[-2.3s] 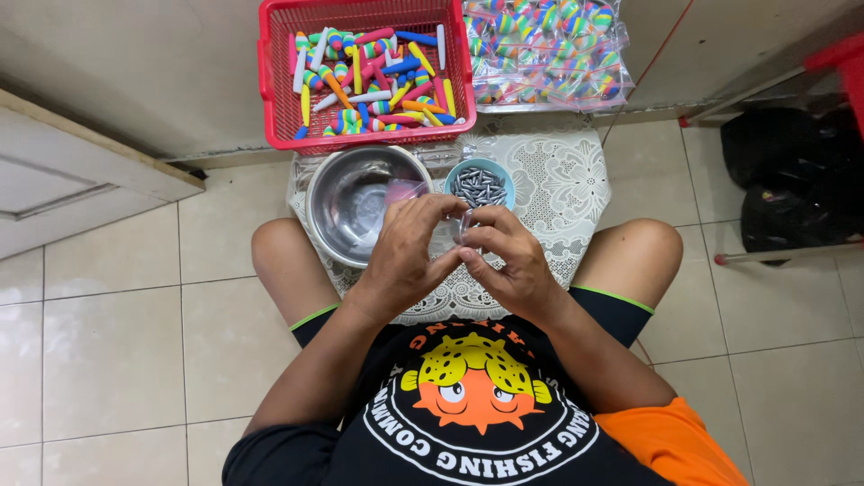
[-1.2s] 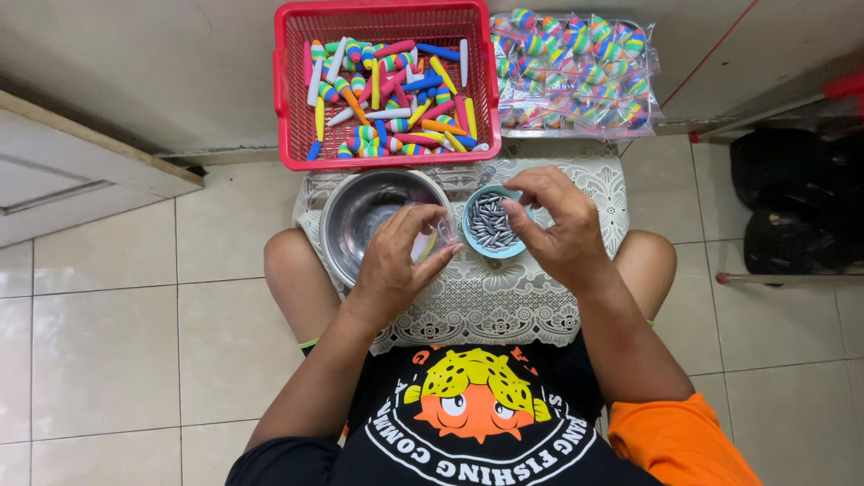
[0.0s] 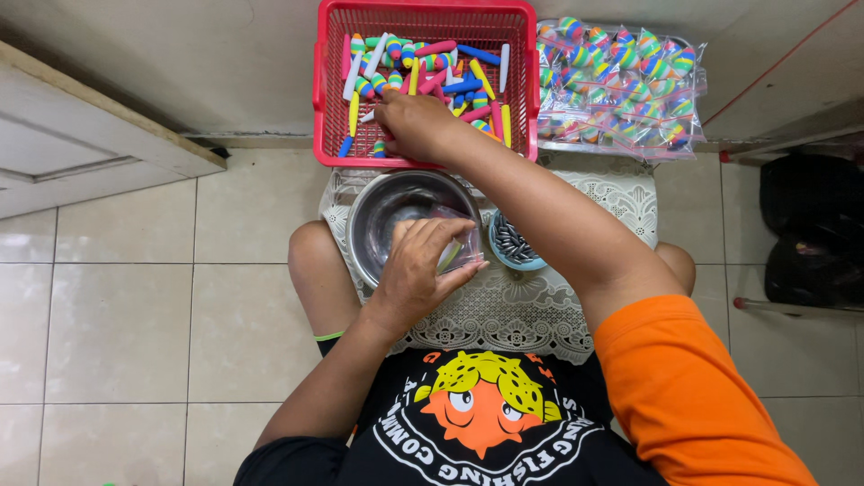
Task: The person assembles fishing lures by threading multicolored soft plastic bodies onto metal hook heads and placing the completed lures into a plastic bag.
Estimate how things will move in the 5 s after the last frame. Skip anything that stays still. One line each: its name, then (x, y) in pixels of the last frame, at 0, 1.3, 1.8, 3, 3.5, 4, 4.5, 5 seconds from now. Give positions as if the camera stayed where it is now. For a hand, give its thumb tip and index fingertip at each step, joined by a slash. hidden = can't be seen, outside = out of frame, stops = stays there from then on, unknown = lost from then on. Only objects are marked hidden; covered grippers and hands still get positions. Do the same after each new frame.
small clear zip bag: (466, 246) (484, 251) (493, 271) (494, 265) (501, 260) (511, 272) (510, 271) (503, 272)
rainbow striped oval lure body: hidden (487, 241) (481, 272) (472, 255) (477, 258) (506, 280) stops
left hand: (482, 265)/(472, 227) (506, 260)/(494, 215) (516, 284)/(506, 218) (487, 256)/(482, 245) (483, 256)/(480, 244) (516, 280)/(510, 271) (521, 277)/(520, 268) (506, 273)/(509, 262)
right hand: (387, 145)/(393, 133) (506, 247)/(502, 230) (507, 264)/(499, 264) (518, 272)/(514, 270) (511, 272)/(514, 243) (517, 271)/(513, 272) (508, 274)/(506, 264) (518, 266)/(508, 261)

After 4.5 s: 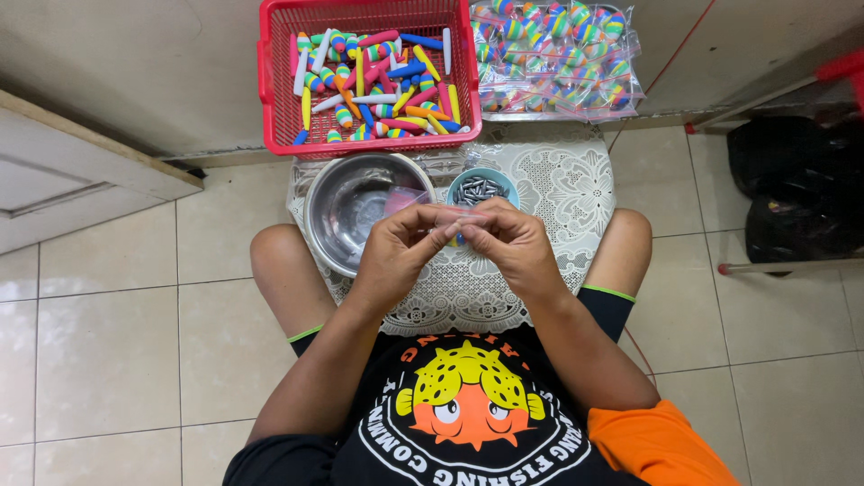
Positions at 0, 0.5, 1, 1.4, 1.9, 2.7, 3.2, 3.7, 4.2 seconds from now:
small clear zip bag: (459, 225) (452, 228) (451, 234) (450, 236) (457, 239) (456, 243) (455, 248) stops
rainbow striped oval lure body: (458, 238) (454, 238) (451, 244) (449, 246) (451, 249) (455, 255) (454, 257) (452, 259) (446, 253)
left hand: (467, 227)/(466, 220) (453, 226)/(456, 216) (447, 222)/(450, 222) (445, 222)/(449, 221) (464, 233)/(464, 236) (460, 238)/(456, 241) (450, 234)/(451, 239) (440, 236)/(441, 239) (431, 233)/(432, 237)
right hand: (459, 230)/(457, 222) (468, 222)/(458, 219) (463, 229)/(456, 223) (466, 227)/(456, 227) (462, 241)/(463, 236) (462, 241)/(463, 242) (468, 244)/(471, 245) (473, 248)/(476, 248) (486, 246)/(486, 246)

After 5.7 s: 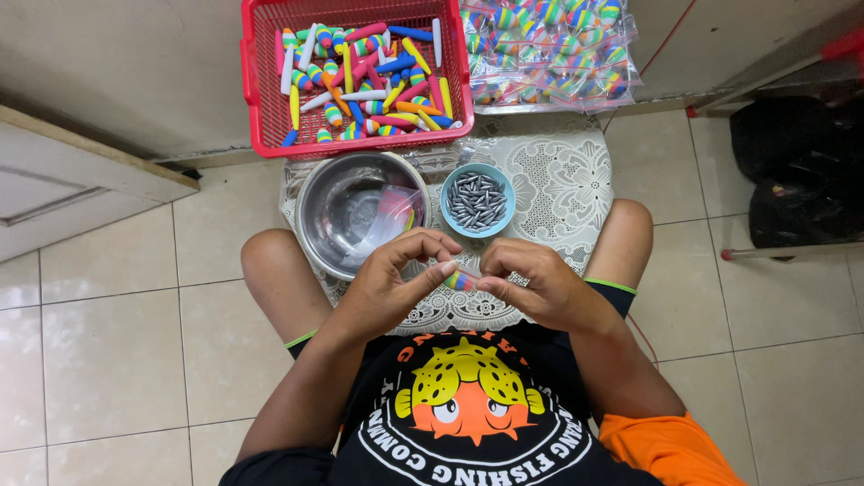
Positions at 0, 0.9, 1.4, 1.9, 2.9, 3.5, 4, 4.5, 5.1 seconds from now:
small clear zip bag: (462, 275) (472, 193) (550, 5) hidden hidden hidden hidden hidden hidden
rainbow striped oval lure body: (460, 281) (466, 196) outside hidden hidden hidden hidden hidden hidden
left hand: (456, 266)/(452, 268) (434, 223)/(430, 207) (420, 219)/(417, 206) (412, 219)/(410, 205) (351, 215)/(349, 207) (362, 231)/(360, 223) (374, 227)/(369, 218) (373, 224)/(369, 217) (395, 246)/(375, 226)
right hand: (476, 280)/(487, 287) (490, 192)/(484, 183) (566, 7)/outside (524, 6)/outside (546, 10)/outside (561, 90)/(547, 60) (584, 174)/(566, 163) (580, 198)/(559, 186) (510, 228)/(488, 222)

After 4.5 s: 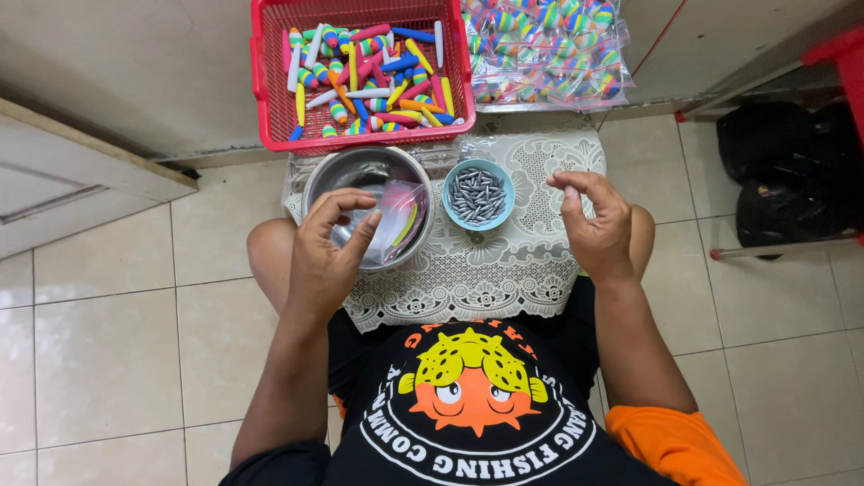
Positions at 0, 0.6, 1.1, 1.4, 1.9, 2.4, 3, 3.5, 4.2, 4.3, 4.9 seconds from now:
small clear zip bag: hidden hidden hidden hidden hidden (401, 190) (435, 231) (457, 234) stops
pack of clear zip bags with pink label: (394, 219) (395, 212) (385, 210) (382, 208) (383, 203) (392, 213) (396, 199) stops
left hand: (378, 212)/(374, 205) (396, 237)/(377, 218) (383, 218)/(379, 216) (381, 214)/(377, 214) (377, 214)/(373, 215) (391, 223)/(380, 214) (424, 224)/(432, 219) (449, 229)/(452, 221) (443, 237)/(444, 225) (440, 237)/(442, 228) (433, 229)/(443, 231)
right hand: (574, 190)/(555, 178) (508, 218)/(487, 212) (400, 212)/(397, 212) (391, 208)/(394, 208) (387, 203)/(389, 200) (412, 189)/(411, 192) (441, 235)/(439, 226) (461, 236)/(461, 224) (468, 225)/(466, 232) (470, 223)/(469, 234) (477, 218)/(477, 243)

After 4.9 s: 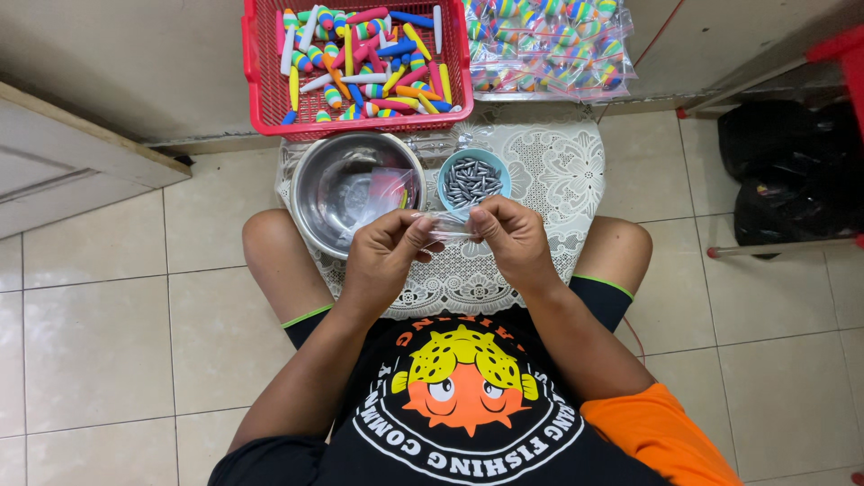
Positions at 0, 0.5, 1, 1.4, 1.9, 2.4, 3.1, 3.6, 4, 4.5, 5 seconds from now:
small clear zip bag: (450, 227) (445, 222) (444, 232) (455, 226) (459, 223) (459, 223) (458, 227) (460, 223) (460, 224) (447, 225) (415, 217)
left hand: (428, 219)/(438, 221) (424, 215)/(432, 214) (466, 254)/(438, 179) (468, 244)/(463, 200) (469, 242)/(464, 202) (470, 240)/(463, 203) (448, 221)/(447, 193) (477, 238)/(476, 197) (468, 239)/(465, 190) (466, 235)/(464, 192) (436, 232)/(425, 193)
right hand: (474, 208)/(473, 234) (466, 224)/(466, 214) (459, 219)/(468, 231) (470, 229)/(478, 217) (469, 240)/(485, 217) (461, 241)/(469, 218) (476, 225)/(467, 233) (460, 228)/(458, 231) (453, 239)/(459, 223) (459, 248)/(454, 237) (453, 201)/(445, 178)

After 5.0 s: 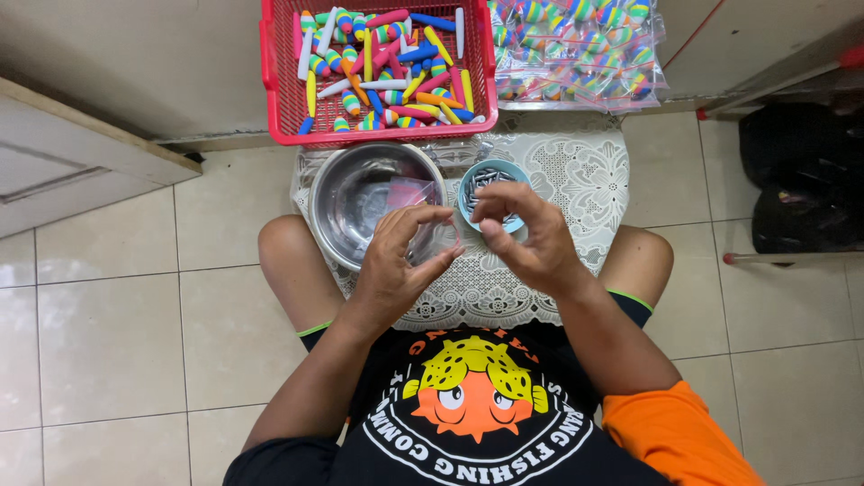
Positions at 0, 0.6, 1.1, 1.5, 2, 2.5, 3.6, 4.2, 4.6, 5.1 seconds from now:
small clear zip bag: (440, 236) (379, 223) (382, 219) (380, 220) (431, 220) (471, 227) (466, 231) (478, 232) (477, 226) (474, 235)
rainbow striped oval lure body: (351, 103) (353, 94) (355, 87) (357, 81) (458, 194) (461, 230) (448, 234) (472, 247) stops
left hand: (461, 253)/(451, 212) (404, 229)/(387, 197) (409, 226)/(388, 191) (411, 221)/(385, 183) (461, 217)/(437, 174) (487, 240)/(480, 192) (452, 227)/(449, 219) (479, 244)/(470, 216) (476, 226)/(471, 219) (481, 218)/(481, 205)
right hand: (481, 223)/(473, 197) (348, 107)/(346, 104) (350, 97)/(341, 97) (362, 99)/(343, 61) (461, 209)/(478, 175) (465, 236)/(472, 225) (483, 237)/(476, 244) (490, 236)/(496, 227) (490, 226)/(489, 226) (492, 225)/(484, 228)

